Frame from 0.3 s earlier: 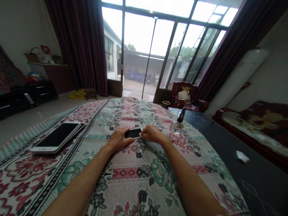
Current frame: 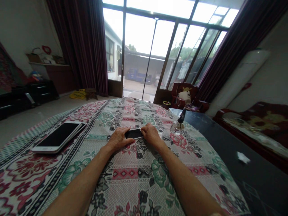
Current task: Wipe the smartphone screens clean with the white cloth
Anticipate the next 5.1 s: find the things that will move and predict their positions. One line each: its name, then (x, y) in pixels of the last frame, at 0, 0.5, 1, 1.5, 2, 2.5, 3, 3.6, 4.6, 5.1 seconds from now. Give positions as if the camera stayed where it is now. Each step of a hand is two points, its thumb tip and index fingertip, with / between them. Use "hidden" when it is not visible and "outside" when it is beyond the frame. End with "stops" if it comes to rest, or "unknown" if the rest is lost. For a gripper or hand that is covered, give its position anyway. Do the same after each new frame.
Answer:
white cloth: hidden hidden (151, 138) (157, 136) (157, 137) (146, 130) (145, 132) (156, 139) (141, 129) (156, 139)
left hand: (133, 139)/(131, 129) (129, 141)/(130, 130) (126, 141)/(128, 135) (126, 141)/(128, 132) (127, 141)/(127, 133) (131, 144)/(129, 133) (131, 145)/(131, 136) (131, 144)/(130, 137) (130, 142)/(129, 138) (130, 142)/(129, 139)
right hand: (143, 130)/(142, 134) (143, 130)/(143, 134) (132, 136)/(132, 141) (139, 130)/(139, 134) (138, 132)/(137, 135) (147, 127)/(146, 130) (145, 131)/(144, 133) (140, 135)/(139, 136) (144, 128)/(142, 129) (139, 138)/(136, 139)

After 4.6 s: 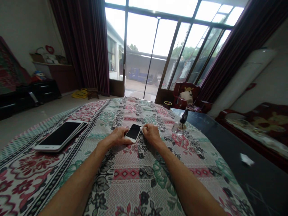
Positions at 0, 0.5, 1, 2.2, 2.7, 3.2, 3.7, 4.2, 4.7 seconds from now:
small white smartphone: (133, 132) (134, 131) (136, 129) (139, 126) (141, 125) (138, 120) (137, 121) (139, 122) (133, 120)
white cloth: (143, 129) (158, 139) (144, 125) (148, 122) (147, 132) (142, 135) (137, 140) (142, 131) (134, 143)
left hand: (131, 142)/(131, 138) (131, 142)/(130, 139) (140, 134)/(131, 135) (137, 135)/(138, 129) (140, 133)/(141, 125) (138, 129)/(141, 121) (136, 127)/(138, 120) (137, 128)/(139, 120) (132, 124)/(135, 118)
right hand: (145, 128)/(144, 129) (141, 138)/(138, 139) (148, 125)/(146, 125) (150, 121)/(149, 121) (149, 116)/(147, 117) (144, 118)/(141, 117) (138, 125)/(137, 123) (144, 118)/(142, 116) (133, 129)/(132, 129)

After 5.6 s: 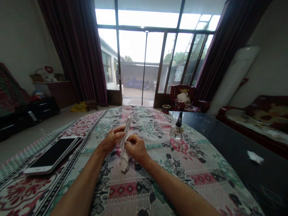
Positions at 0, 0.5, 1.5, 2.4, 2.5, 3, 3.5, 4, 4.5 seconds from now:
small white smartphone: (126, 130) (132, 135) (127, 129) (132, 130) (133, 132) (127, 130) (128, 144) (129, 143) (132, 140)
white cloth: (124, 159) (137, 139) (123, 150) (127, 151) (132, 146) (141, 149) (149, 152) (146, 171) (146, 191)
left hand: (125, 134)/(129, 128) (132, 138)/(138, 131) (128, 133)/(130, 127) (134, 135)/(135, 130) (135, 138)/(137, 131) (130, 133)/(131, 133) (131, 138)/(126, 144) (124, 143)/(126, 147) (127, 144)/(130, 146)
right hand: (127, 143)/(127, 144) (138, 126)/(137, 125) (130, 133)/(128, 131) (133, 132)/(133, 131) (138, 127)/(138, 127) unknown

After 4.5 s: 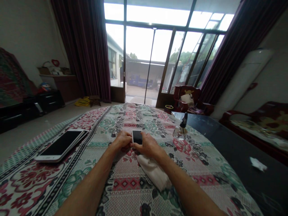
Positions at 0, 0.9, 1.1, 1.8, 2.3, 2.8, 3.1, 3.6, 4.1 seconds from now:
small white smartphone: (137, 137) (139, 137) (139, 137) (161, 136) (165, 137) (165, 137) (163, 135) (166, 138) (166, 138)
left hand: (130, 141)/(133, 143) (131, 139)/(135, 136) (131, 141)/(136, 138) (132, 141)/(135, 139) (132, 142)/(135, 139) (132, 141)/(135, 139) (131, 142)/(135, 140) (90, 131)/(91, 126) unknown
right hand: (134, 144)/(140, 136) (139, 146)/(143, 135) (140, 146)/(143, 135) (162, 144)/(165, 136) (165, 143)/(170, 138) (164, 143)/(170, 136) (159, 142)/(159, 136) (113, 146)/(106, 140) unknown

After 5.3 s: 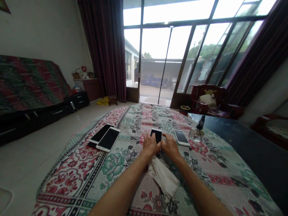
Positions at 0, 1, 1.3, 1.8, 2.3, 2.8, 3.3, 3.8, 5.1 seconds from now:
large white smartphone: (108, 139) (112, 136) (110, 131) (106, 129) (105, 131) (106, 132) (101, 135) stops
left hand: (160, 141)/(154, 135) (115, 139)/(113, 133) (113, 135)/(111, 130) (111, 132)/(108, 127) (110, 133)/(107, 129) (108, 137)/(105, 129) (142, 135)/(143, 132) (147, 138)/(150, 134) (144, 136)/(147, 133)
right hand: (163, 141)/(160, 135) (158, 140)/(157, 134) (135, 136)/(131, 133) (109, 131)/(108, 132) unknown

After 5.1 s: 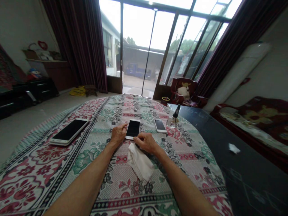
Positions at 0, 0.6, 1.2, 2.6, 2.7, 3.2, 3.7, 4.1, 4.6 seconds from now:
white cloth: (140, 163) (139, 165) (130, 132) (129, 134) (129, 136) (133, 121) (130, 127) (128, 135) (130, 140)
left hand: (124, 127)/(128, 124) (124, 127)/(127, 124) (124, 129)/(128, 129) (125, 130)/(130, 130) (125, 130)/(130, 130) (127, 130)/(130, 129) (126, 130)/(131, 131) (125, 131)/(130, 132) (125, 140)/(130, 128)
right hand: (135, 138)/(138, 145) (133, 152)/(127, 150) (132, 137)/(128, 132) (133, 138)/(128, 132) (133, 139)/(127, 134) (134, 122)/(131, 119) (133, 130)/(129, 126) (132, 139)/(126, 133) (133, 140)/(127, 138)

